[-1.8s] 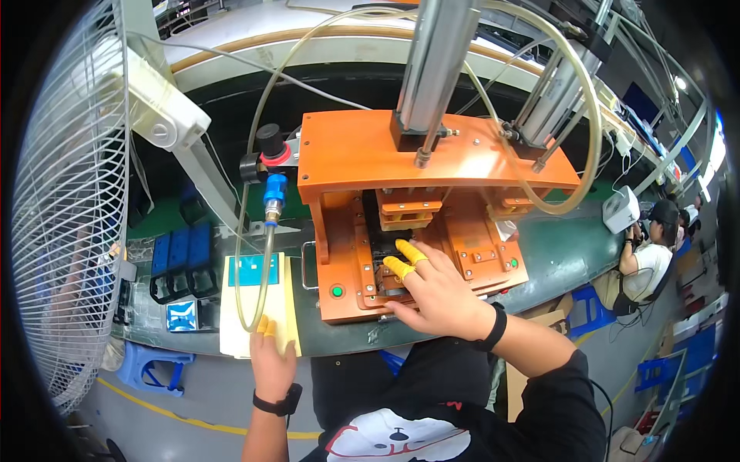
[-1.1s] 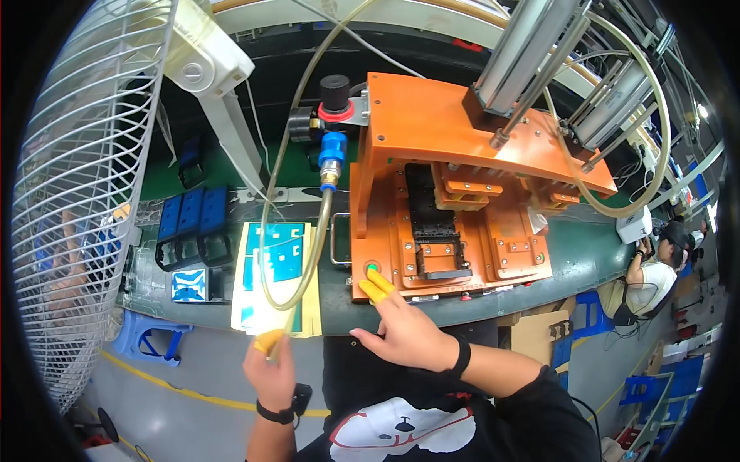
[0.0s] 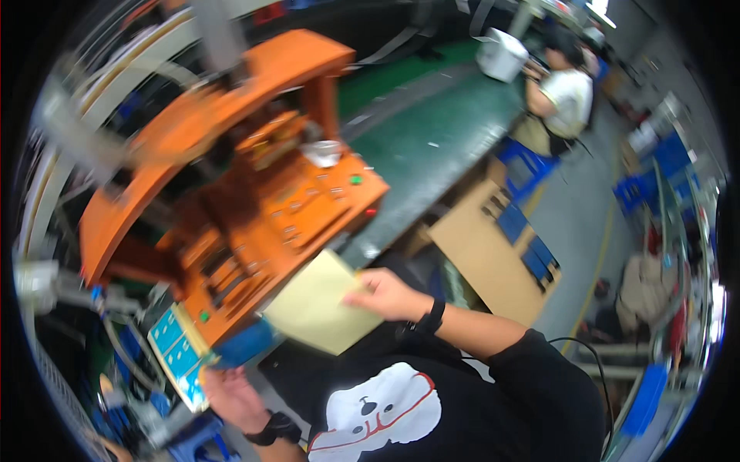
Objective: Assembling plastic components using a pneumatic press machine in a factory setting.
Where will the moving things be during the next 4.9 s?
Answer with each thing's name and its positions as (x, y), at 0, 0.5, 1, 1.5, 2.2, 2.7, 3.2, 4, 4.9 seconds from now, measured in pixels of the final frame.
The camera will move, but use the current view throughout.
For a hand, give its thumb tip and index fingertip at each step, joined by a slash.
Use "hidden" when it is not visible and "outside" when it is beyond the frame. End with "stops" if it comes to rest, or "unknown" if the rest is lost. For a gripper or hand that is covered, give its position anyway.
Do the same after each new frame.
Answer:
black plastic housing: (225, 277) (225, 277) (225, 277) (212, 251) (436, 147) (335, 111) (311, 123) hidden hidden
black plastic housing: hidden hidden hidden hidden hidden hidden (383, 70) (353, 226) (199, 265)
yellow backing sheet: (324, 304) (478, 318) hidden hidden hidden hidden hidden hidden hidden
blue adhesive film: (244, 344) (356, 312) (323, 320) (256, 343) (218, 252) (215, 248) (215, 248) (215, 248) hidden
left hand: (206, 374)/(209, 362) (315, 312)/(316, 306) (300, 334)/(294, 321) (224, 342)/(220, 324) (200, 282)/(183, 270) (212, 399)/(200, 387) (228, 310)/(204, 296) (213, 371)/(196, 361) (216, 381)/(205, 375)
right hand: (345, 297)/(346, 302) (474, 328)/(469, 334) (418, 261)/(415, 252) (253, 270)/(247, 260) (478, 176)/(470, 171) (368, 111)/(362, 117) (396, 83)/(395, 76) (474, 181)/(445, 181) (238, 319)/(214, 277)

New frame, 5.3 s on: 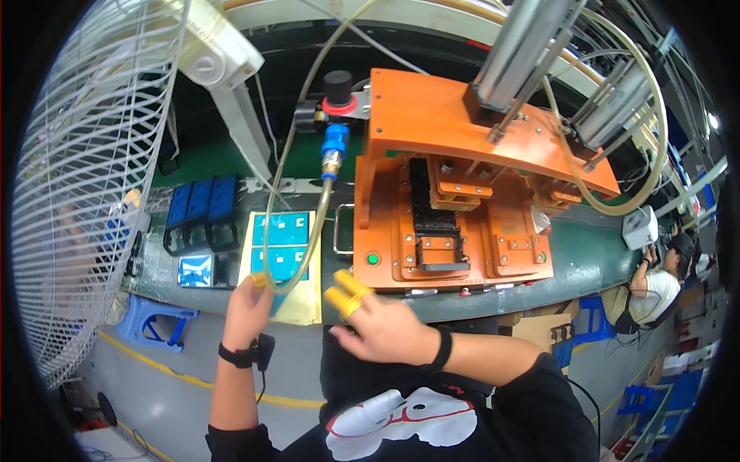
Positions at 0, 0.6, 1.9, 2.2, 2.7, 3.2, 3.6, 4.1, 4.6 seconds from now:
black plastic housing: (435, 222) (435, 222) (581, 269) (560, 207) (504, 150) hidden hidden hidden hidden
black plastic housing: hidden hidden hidden hidden hidden (566, 177) (594, 230) (508, 286) (444, 219)
blue adhesive film: (273, 298) (194, 299) (426, 206) (436, 212) (436, 212) (436, 212) (436, 212) (436, 212) hidden
left hand: (268, 288)/(267, 280) (176, 295)/(179, 284) (377, 173)/(379, 161) (369, 186)/(370, 173) (395, 241)/(388, 211) (403, 262)/(395, 234) (394, 261)/(379, 238) (299, 290)/(289, 265) (299, 278)/(290, 268)
right hand: (338, 333)/(336, 295) (359, 346)/(354, 325) (591, 311)/(587, 304) (567, 230)/(562, 225) (563, 193)/(567, 184) (571, 192)/(569, 189) (615, 239)/(611, 234) (503, 352)/(504, 342) (432, 281)/(436, 245)

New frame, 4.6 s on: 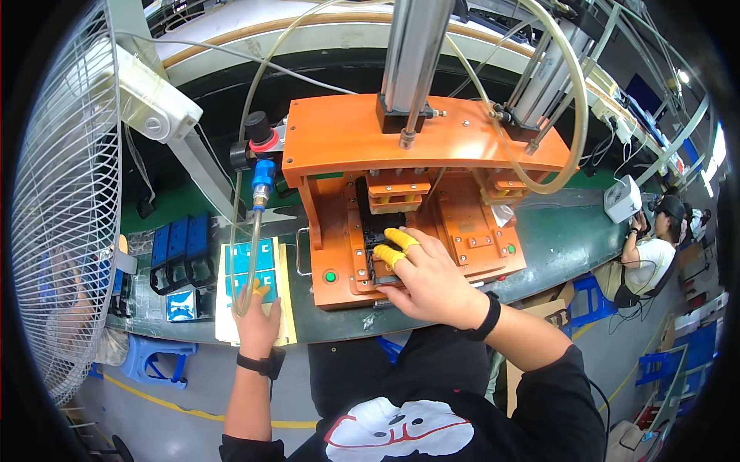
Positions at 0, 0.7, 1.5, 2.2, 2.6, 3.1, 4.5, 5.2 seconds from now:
black plastic housing: (380, 231) (383, 241) (383, 241) (409, 237) (532, 274) (549, 207) hidden hidden
blue adhesive film: (253, 286) (241, 291) (177, 312) (372, 351) (355, 274) hidden (394, 221) (394, 221)
left hand: (275, 303)/(266, 294) (224, 283)/(230, 286) (152, 313)/(159, 314) (343, 332)/(350, 321) (328, 232)/(329, 218) (314, 209)/(308, 192) (360, 269)/(342, 245) (364, 257)/(347, 233)
right hand: (389, 291)/(385, 256) (328, 336)/(324, 296) (315, 363)/(305, 340) (410, 281)/(408, 268) (574, 282)/(570, 273) (554, 227)/(548, 224) (549, 331)/(556, 330) (556, 323)/(556, 323)

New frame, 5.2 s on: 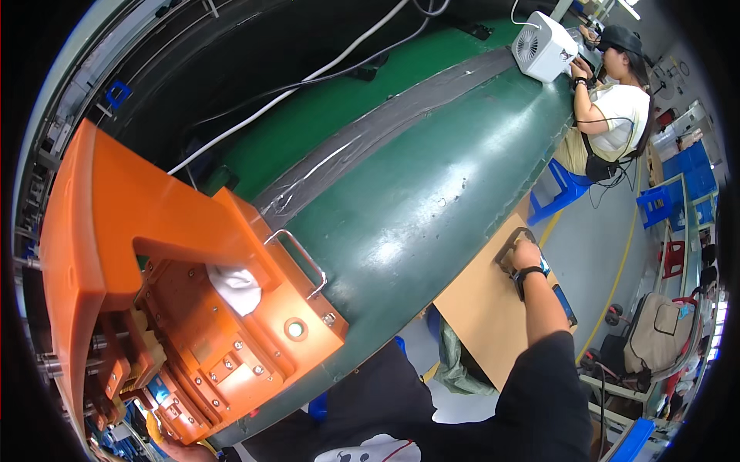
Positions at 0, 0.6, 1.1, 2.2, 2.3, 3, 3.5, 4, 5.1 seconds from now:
black housing with blue film: (526, 245) (507, 179) (371, 128) (371, 139) stops
black housing with blue film: (516, 263) (478, 216) (358, 196) (283, 153) (238, 157) hidden hidden hidden hidden
black plastic housing: hidden hidden hidden hidden hidden (315, 152) outside (146, 400) (164, 403)
yellow backing sheet: (162, 429) (162, 429) (162, 429) (162, 429) (162, 429) (162, 429) (162, 429) (174, 424) (190, 450)
blue adhesive film: (147, 407) (147, 407) (147, 407) (147, 407) (147, 407) (147, 407) (147, 407) (147, 407) (169, 434)
left hand: (160, 430)/(143, 407) (168, 446)/(155, 417) (169, 457)/(156, 428) (170, 450)/(157, 422) (170, 445)/(162, 421) (177, 431)/(168, 413) (170, 439)/(163, 428) (209, 450)/(195, 443) outside
right hand: (516, 250)/(517, 247) (534, 194)/(524, 198) (401, 132)/(406, 147) (314, 179)/(317, 133) (252, 181)/(266, 142) (335, 146)/(323, 140) outside (192, 439)/(168, 431) (203, 459)/(178, 446)

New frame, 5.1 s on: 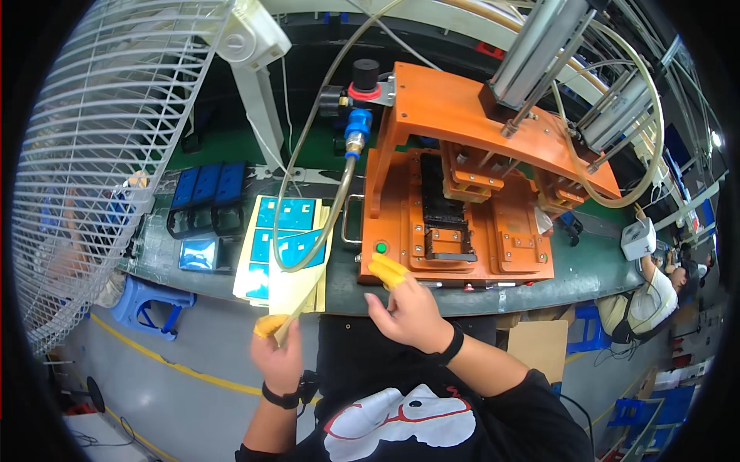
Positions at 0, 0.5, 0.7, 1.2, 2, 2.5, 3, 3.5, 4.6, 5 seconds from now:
black plastic housing: (442, 210) (442, 210) (442, 210) (442, 210) (442, 210) (459, 218) (582, 255) hidden hidden hidden
black plastic housing: hidden hidden hidden hidden hidden hidden hidden hidden (591, 264) (504, 293)
yellow backing sheet: (296, 283) (334, 322) (357, 339) (508, 373) hidden hidden hidden hidden hidden hidden
blue adhesive film: (302, 249) (318, 297) (357, 308) (401, 300) (434, 311) (407, 290) (415, 228) (425, 207) (446, 203) (446, 203)
left hand: (292, 326)/(282, 319) (356, 359)/(338, 326) (353, 340)/(348, 325) (364, 291)/(381, 284) (403, 311)/(406, 299) (374, 276)/(381, 258) (397, 190)/(395, 184) (410, 165)/(410, 159) (326, 272)/(326, 262) (303, 304)/(292, 282)
right hand: (370, 296)/(374, 262) (349, 330)/(347, 326) (373, 352)/(378, 349) (499, 386)/(493, 384) (512, 360)/(517, 356) (479, 274)/(479, 264) (593, 294)/(589, 288) (524, 179)/(519, 179) (623, 268)/(619, 264) (529, 365)/(537, 343)

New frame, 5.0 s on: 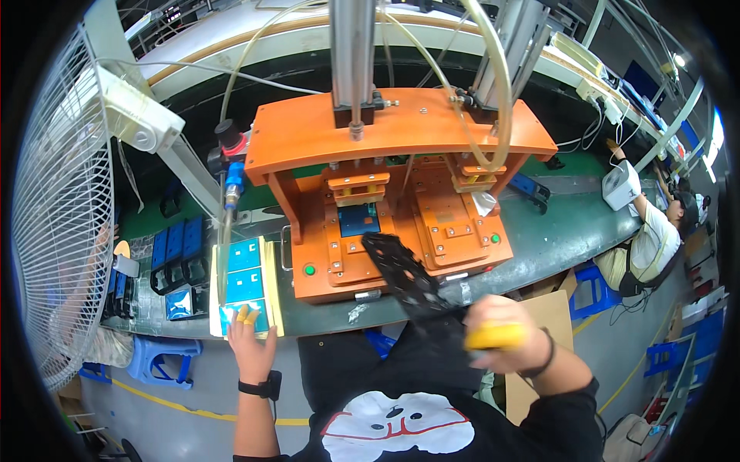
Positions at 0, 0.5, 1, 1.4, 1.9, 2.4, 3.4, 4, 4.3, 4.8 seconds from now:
black plastic housing: (416, 295) (348, 224) (348, 222) (355, 237) (355, 237) (355, 237) (528, 206) hidden hidden hidden
black plastic housing: hidden hidden hidden hidden hidden hidden hidden hidden (508, 153) (535, 186)
blue adhesive film: (244, 316) (240, 314) (236, 313) (230, 319) (172, 309) (287, 345) (362, 228) (376, 209) stops
left hand: (270, 333)/(256, 316) (251, 322)/(242, 313) (228, 311)/(226, 307) (221, 313)/(221, 309) (150, 315)/(151, 312) (248, 342)/(251, 329) (313, 203)/(313, 198) (297, 211)/(296, 202) (326, 192)/(324, 183) (304, 258)/(302, 240)
right hand: (465, 366)/(473, 341) (355, 275)/(353, 244) (345, 291)/(352, 233) (291, 327)/(296, 292) (276, 364)/(271, 341) (369, 299)/(367, 276) (564, 245)/(558, 240) (476, 153)/(472, 147) (506, 161)/(506, 159) (556, 199)/(553, 191)

